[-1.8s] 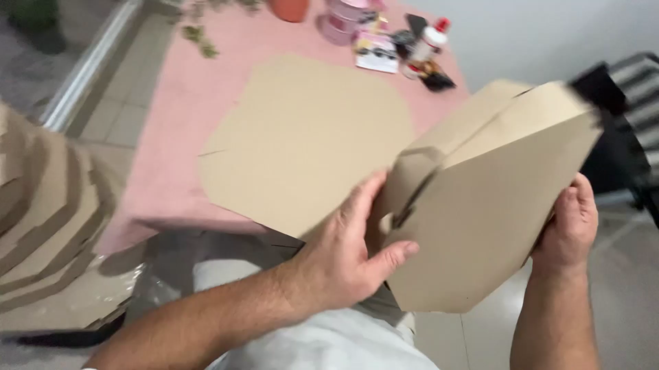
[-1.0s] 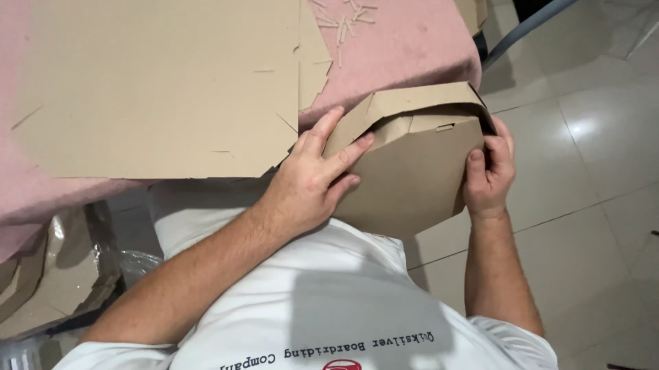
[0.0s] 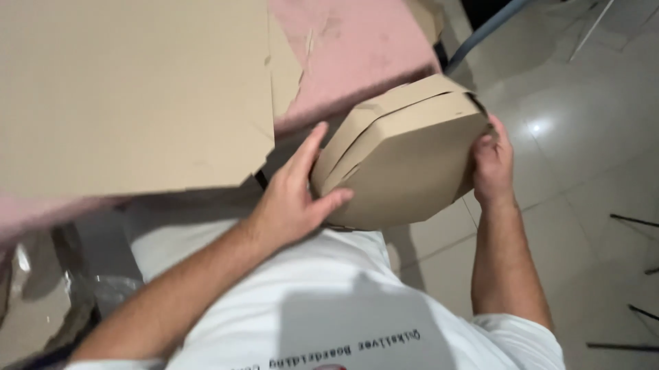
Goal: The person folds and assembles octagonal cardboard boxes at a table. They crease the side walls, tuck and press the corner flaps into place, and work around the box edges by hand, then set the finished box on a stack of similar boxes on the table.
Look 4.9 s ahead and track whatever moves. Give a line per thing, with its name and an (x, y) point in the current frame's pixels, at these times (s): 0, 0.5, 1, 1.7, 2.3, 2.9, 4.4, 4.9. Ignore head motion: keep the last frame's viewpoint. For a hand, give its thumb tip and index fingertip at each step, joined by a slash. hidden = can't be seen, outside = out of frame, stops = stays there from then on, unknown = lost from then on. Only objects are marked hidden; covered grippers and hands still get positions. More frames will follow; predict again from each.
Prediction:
assembled octagonal cardboard box: (404, 156) (393, 176) (406, 165) (407, 164) (402, 162) (402, 165) outside hidden
left hand: (347, 192)/(322, 124) (338, 202)/(315, 155) (341, 217)/(320, 179) (359, 163)/(373, 130) (355, 176)/(370, 147) (334, 183)/(340, 145) outside (29, 262)/outside
right hand: (486, 134)/(480, 113) (469, 156)/(476, 122) (490, 175)/(496, 143) (474, 173)/(470, 136) (461, 153)/(468, 109) (482, 165)/(484, 155) unknown

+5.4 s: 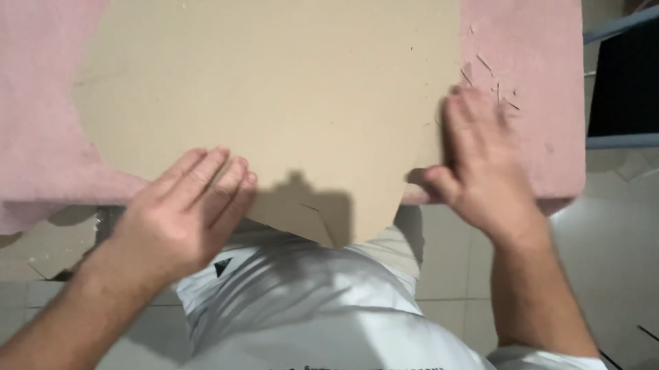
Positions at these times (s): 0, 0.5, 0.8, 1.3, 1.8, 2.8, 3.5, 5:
die-cut cardboard box blank: (273, 92) (300, 84) (286, 85) (332, 71) (338, 77) (315, 79) (303, 70) (317, 71)
left hand: (246, 193)/(254, 180) (274, 176)/(286, 157) (303, 170)/(298, 159) (318, 162)/(290, 158) (360, 179)/(349, 91) (267, 168)/(266, 163) (305, 160)/(272, 90) (267, 193)/(278, 175)
right hand: (414, 176)/(448, 95) (406, 200)/(429, 112) (347, 195)/(347, 175) (360, 156)/(385, 140) (395, 177)/(432, 148) (375, 173)/(350, 133) (347, 144)/(361, 99) (318, 176)/(322, 170)

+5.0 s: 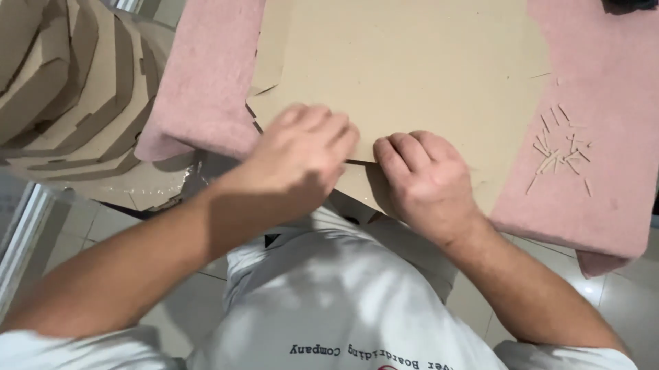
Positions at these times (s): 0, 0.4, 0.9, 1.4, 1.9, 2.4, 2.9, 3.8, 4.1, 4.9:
die-cut cardboard box blank: (396, 62) (395, 60) (398, 58) (337, 87) (383, 65) (384, 64) (380, 70) (386, 81) (418, 83) (407, 65)
left hand: (330, 164)/(342, 150) (367, 145)/(352, 146) (427, 167)/(416, 96) (365, 156)/(353, 162) (356, 163)/(346, 144) (371, 139)/(346, 140) (388, 139)/(371, 149) (393, 187)/(364, 185) (299, 177)/(352, 150) (403, 168)/(384, 113)
right hand: (381, 154)/(385, 150) (395, 142)/(411, 139) (458, 129)/(461, 112) (448, 184)/(464, 128) (413, 175)/(410, 149) (405, 150)/(432, 147) (406, 143)/(416, 146) (455, 147)/(458, 130) (418, 165)/(419, 158) (445, 160)/(464, 140)

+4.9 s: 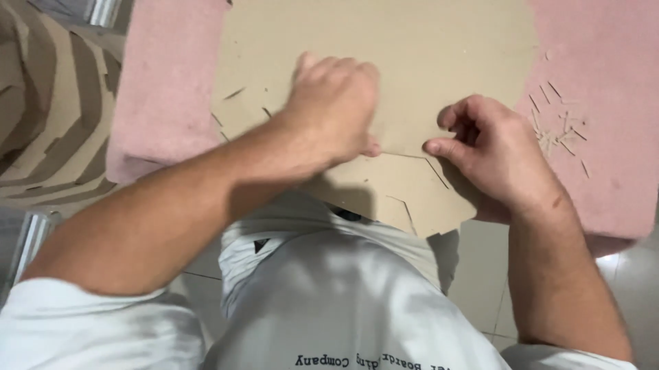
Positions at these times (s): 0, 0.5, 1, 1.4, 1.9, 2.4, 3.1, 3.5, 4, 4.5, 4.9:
die-cut cardboard box blank: (381, 51) (323, 55) (345, 49) (320, 48) (340, 49) (351, 62) (321, 67) (393, 73) (361, 67) (358, 68) (325, 68)
left hand: (386, 157)/(362, 102) (361, 142)/(349, 148) (325, 174)/(312, 153) (340, 179)/(329, 162) (338, 147)/(311, 103) (355, 156)/(345, 161) (371, 182)/(351, 157) (276, 177)/(305, 150) (359, 155)/(332, 151) (404, 162)/(385, 90) (379, 158)/(361, 155)
right hand: (428, 146)/(445, 125) (440, 161)/(479, 123) (401, 181)/(384, 144) (387, 151)/(386, 138) (389, 143)/(411, 128) (386, 158)/(392, 151) (427, 138)/(417, 107) (381, 162)/(390, 153) (384, 148)/(402, 135) (431, 124)/(436, 106) (427, 166)/(427, 125)

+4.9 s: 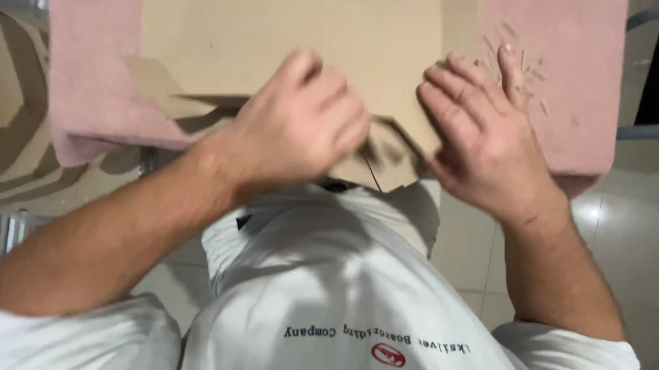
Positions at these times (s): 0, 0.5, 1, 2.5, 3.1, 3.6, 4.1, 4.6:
die-cut cardboard box blank: (304, 31) (342, 40) (328, 35) (332, 45) (324, 32) (320, 29) (300, 20) (298, 12)
left hand: (366, 130)/(348, 128) (347, 165)/(328, 128) (348, 130)/(299, 74) (352, 145)/(337, 142) (337, 131)/(330, 115) (304, 142)/(302, 137) (307, 120)/(288, 135) (303, 125)/(301, 126)
right hand: (422, 138)/(421, 93) (388, 149)/(377, 122) (359, 126)/(393, 107) (374, 135)/(379, 125) (367, 141)/(378, 115) (363, 155)/(363, 153) (405, 161)/(381, 122) (406, 108)/(411, 111)

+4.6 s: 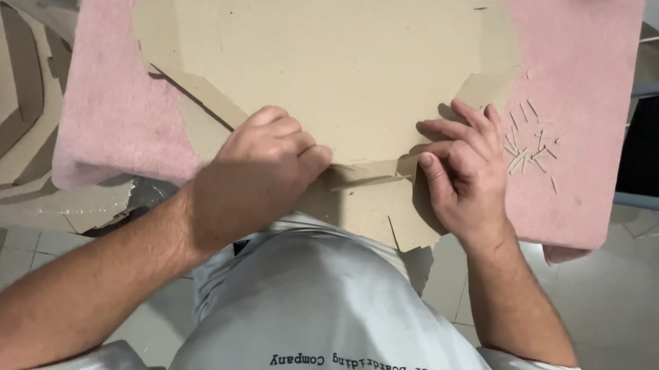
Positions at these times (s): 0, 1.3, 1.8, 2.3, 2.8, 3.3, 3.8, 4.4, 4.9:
die-cut cardboard box blank: (329, 57) (374, 51) (368, 55) (359, 60) (344, 54) (383, 89) (379, 100) (398, 97) (400, 85)
left hand: (324, 163)/(322, 164) (362, 153)/(358, 161) (375, 153)/(348, 174) (392, 140)/(376, 159) (359, 159)/(365, 157) (330, 147)/(324, 148) (368, 202)/(344, 188) (343, 156)/(328, 166) (371, 170)/(364, 161)
right hand: (423, 154)/(425, 156) (408, 139)/(413, 152) (417, 139)/(418, 150) (383, 162)/(379, 172) (394, 139)/(389, 143) (459, 206)/(484, 175) (458, 182)/(434, 155) (422, 177)/(430, 169) (418, 162)/(425, 163)

